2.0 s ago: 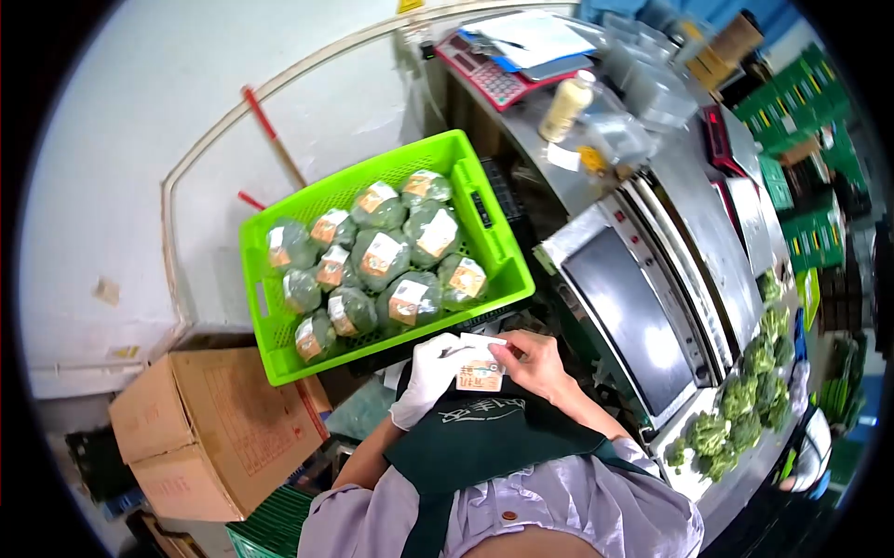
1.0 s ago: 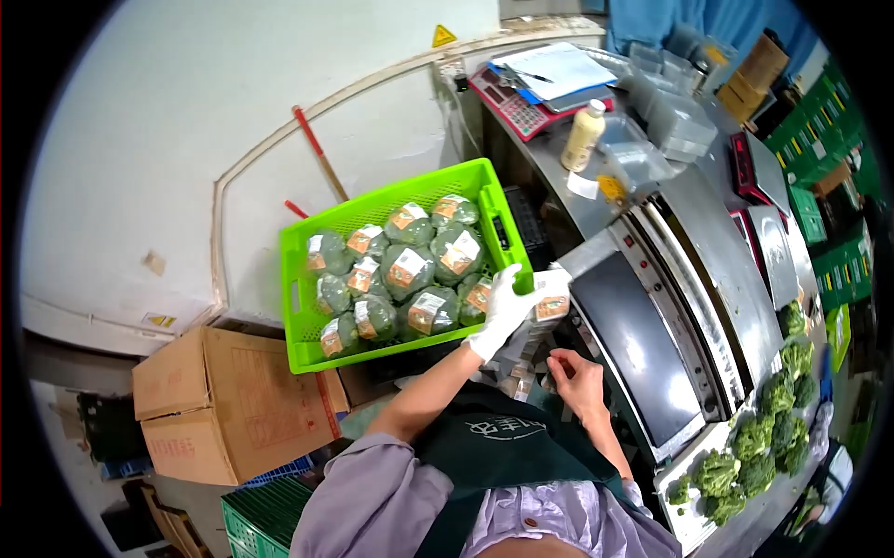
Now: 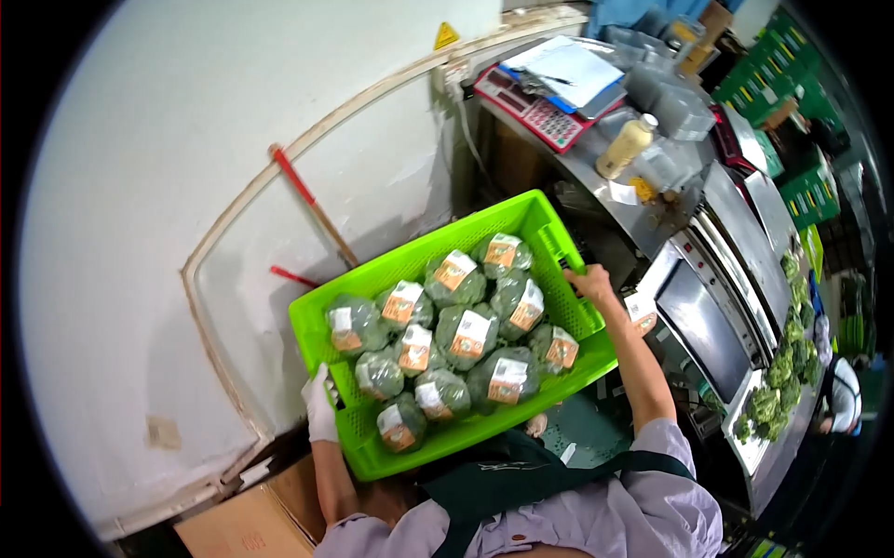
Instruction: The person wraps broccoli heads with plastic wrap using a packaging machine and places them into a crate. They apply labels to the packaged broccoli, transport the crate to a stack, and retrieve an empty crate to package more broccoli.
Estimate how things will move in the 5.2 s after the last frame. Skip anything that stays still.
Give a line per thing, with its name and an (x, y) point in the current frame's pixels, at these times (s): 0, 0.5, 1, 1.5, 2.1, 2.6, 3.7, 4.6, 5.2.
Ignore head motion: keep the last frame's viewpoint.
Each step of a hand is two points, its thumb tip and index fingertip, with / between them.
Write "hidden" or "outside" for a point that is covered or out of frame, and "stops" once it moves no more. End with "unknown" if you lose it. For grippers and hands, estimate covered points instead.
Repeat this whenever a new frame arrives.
lime green crate of wrapped broccoli: (450, 339) (542, 346) (676, 484) outside outside outside outside outside outside
left hand: (322, 364)/(326, 372) (378, 293)/(383, 299) (623, 360)/(613, 364) (738, 454)/(728, 455) (759, 479)/(755, 475) (759, 526)/(758, 520) outside outside outside
right hand: (564, 274)/(576, 280) (625, 317)/(632, 324) (715, 496)/(709, 490) outside outside outside outside outside outside

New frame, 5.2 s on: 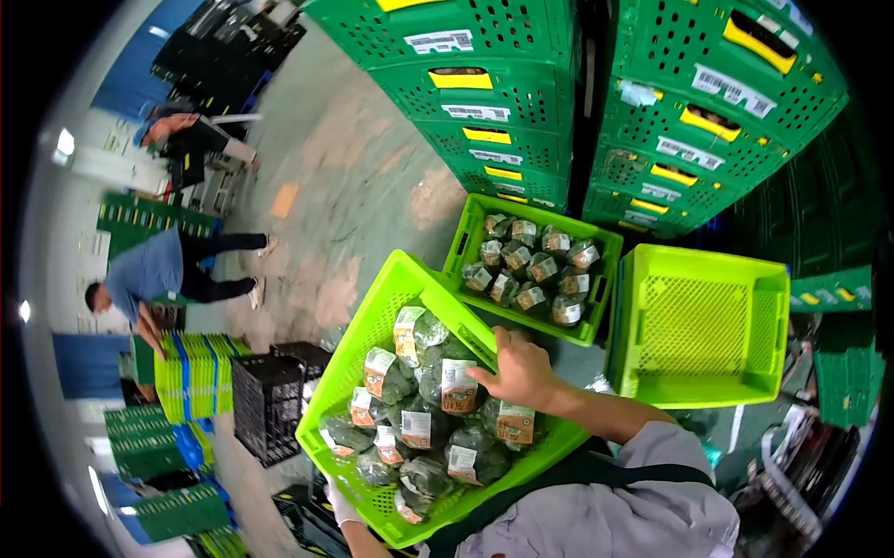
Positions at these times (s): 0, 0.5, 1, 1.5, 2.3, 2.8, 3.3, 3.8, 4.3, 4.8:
lime green crate of wrapped broccoli: (430, 405) (402, 344) (436, 319) (497, 286) (534, 254) (534, 258) (528, 262) stops
left hand: (327, 472)/(342, 473) (312, 377)/(327, 379) (331, 309)/(345, 313) (387, 255)/(397, 262) (449, 215)/(454, 225) (446, 218)/(448, 231) (441, 225)/(443, 236) stops
right hand: (471, 373)/(501, 336) (414, 341)/(454, 304) (475, 327)/(517, 322) (577, 312)/(592, 316) (607, 296)/(618, 305) (607, 299)/(616, 303) (604, 297)/(611, 302) stops

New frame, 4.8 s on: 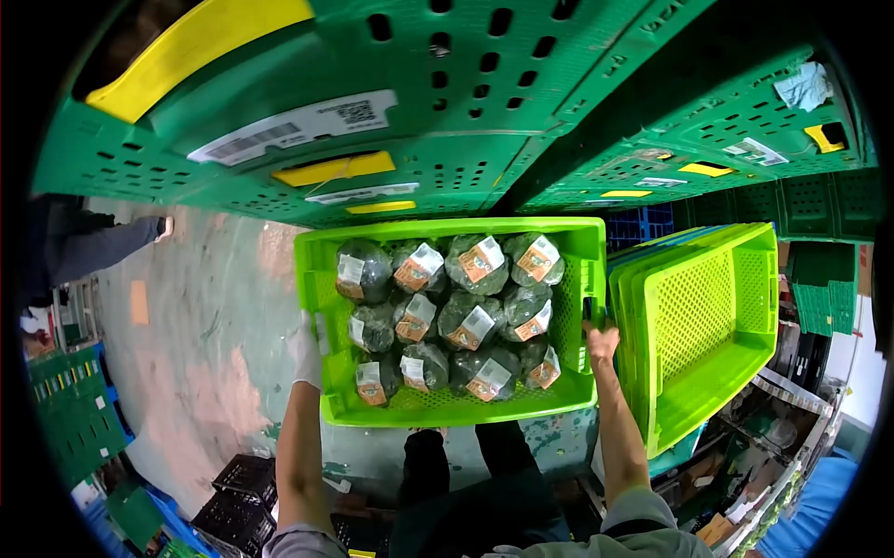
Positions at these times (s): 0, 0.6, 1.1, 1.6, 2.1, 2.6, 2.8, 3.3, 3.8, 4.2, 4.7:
lime green crate of wrapped broccoli: (451, 321) (448, 318) (455, 318) (444, 316) (415, 330) (400, 336) (396, 338) (402, 341) (466, 311) (458, 315) (447, 318)
left hand: (305, 310)/(317, 323) (308, 304)/(322, 315) (310, 304)/(320, 314) (311, 307)/(320, 314) (321, 321)/(311, 322) (315, 326)/(312, 326) (316, 327)/(313, 326) (319, 333)/(316, 331) (336, 332)/(348, 332) (338, 332)/(344, 339) (318, 385)/(309, 373)
right hand: (584, 323)/(593, 323) (594, 323)/(601, 323) (591, 322)/(600, 320) (590, 320)/(603, 317) (595, 310)/(608, 313) (601, 305)/(615, 308) (600, 306)/(614, 308) (602, 309)/(620, 302) (600, 311)/(618, 313) (599, 320)/(610, 317) (583, 321)/(597, 323)

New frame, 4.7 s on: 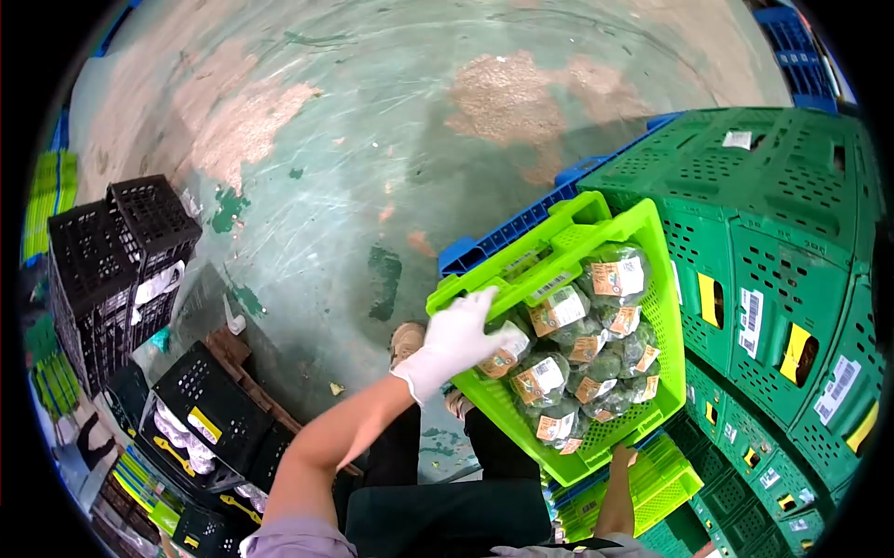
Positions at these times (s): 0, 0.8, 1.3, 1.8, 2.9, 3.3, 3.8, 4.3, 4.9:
lime green crate of wrapped broccoli: (576, 349) (602, 373) (602, 373) (602, 373) (602, 373) (602, 373) (602, 373) (602, 373) hidden
empty lime green crate: (643, 495) (643, 495) (643, 495) (643, 495) (638, 493) (640, 494) (654, 517) outside outside
left hand: (512, 331)/(492, 290) (480, 364)/(466, 331) (465, 497)/(456, 488) (588, 516)/(575, 517) (599, 522)/(599, 510) (596, 520)/(595, 511) (617, 542)/(613, 535) (673, 545)/(676, 537) outside
right hand: (622, 439)/(622, 447) (488, 537)/(484, 537) outside outside outside (644, 522)/(648, 520) (660, 543)/(660, 539) outside outside

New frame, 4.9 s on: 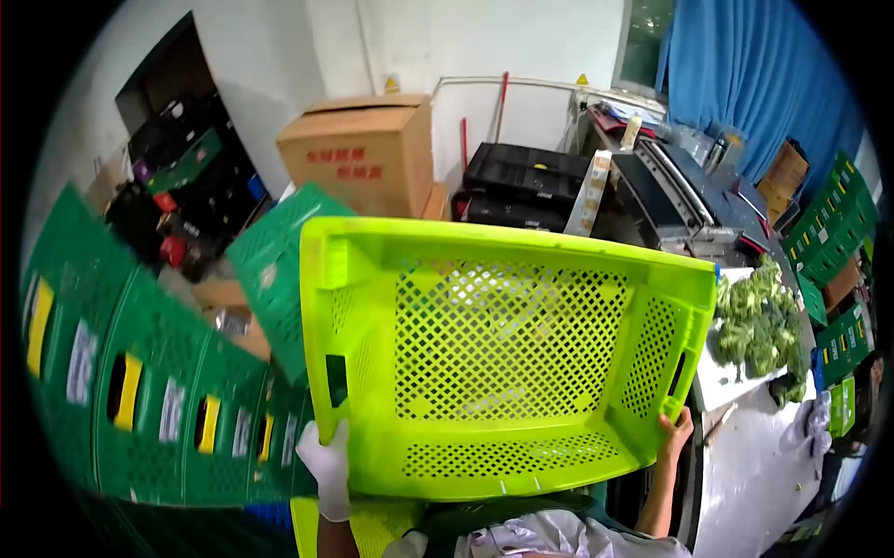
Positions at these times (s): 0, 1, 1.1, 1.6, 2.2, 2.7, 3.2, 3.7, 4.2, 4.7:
empty lime green crate: (503, 356) (516, 145) (519, 151) (524, 145) (577, 133) stops
left hand: (341, 422)/(333, 423) (439, 126)/(436, 133) (442, 133)/(436, 140) (463, 132)/(454, 127) (636, 170)/(645, 166) (678, 226)/(688, 225) (646, 171)/(654, 191) (642, 105)/(647, 109) (690, 164)/(700, 173) (679, 186)/(679, 189)
right hand: (662, 414)/(670, 406) (599, 158)/(606, 160) (595, 158)/(604, 160) (557, 158)/(563, 153) (527, 169)/(518, 175) (589, 180)/(581, 186) (652, 192)/(645, 197) (677, 212)/(670, 217) (731, 280)/(732, 288) (719, 277)/(732, 288)

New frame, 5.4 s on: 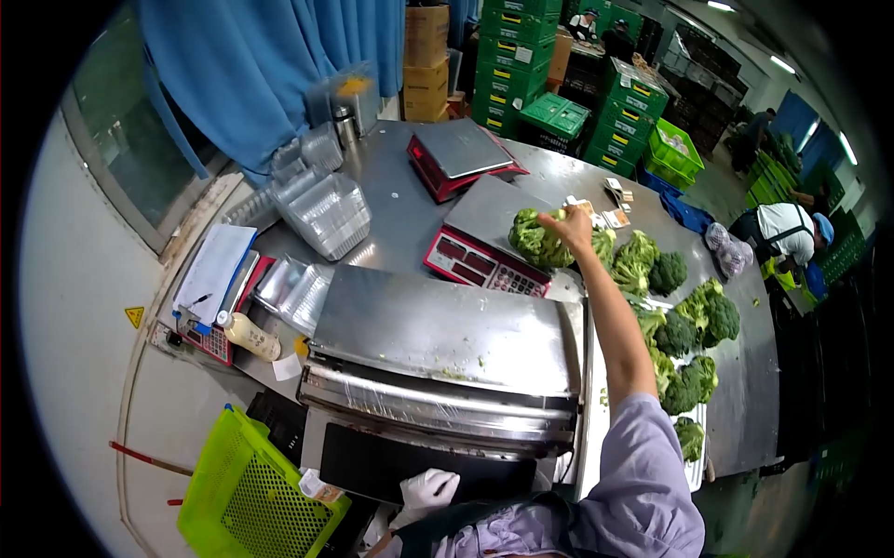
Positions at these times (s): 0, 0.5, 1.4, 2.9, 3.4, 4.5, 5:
broccoli head: (541, 237) (520, 226) (524, 226) (449, 369) (444, 328) (442, 499) (443, 494)
sheet of clear plastic wrap: hidden hidden hidden (439, 469) (441, 347) (429, 494) (430, 495)
left hand: (456, 476)/(452, 480) (454, 474)/(449, 477) (455, 474)/(450, 480) (338, 455)/(335, 452) (411, 381)/(418, 304) (384, 487)/(403, 511) (359, 463)/(354, 468)
right hand: (539, 216)/(560, 213) (530, 231)/(553, 205) (529, 240)/(544, 234) (539, 490)/(532, 490) (468, 379)/(480, 310) (503, 492)/(489, 510) (517, 482)/(521, 497)

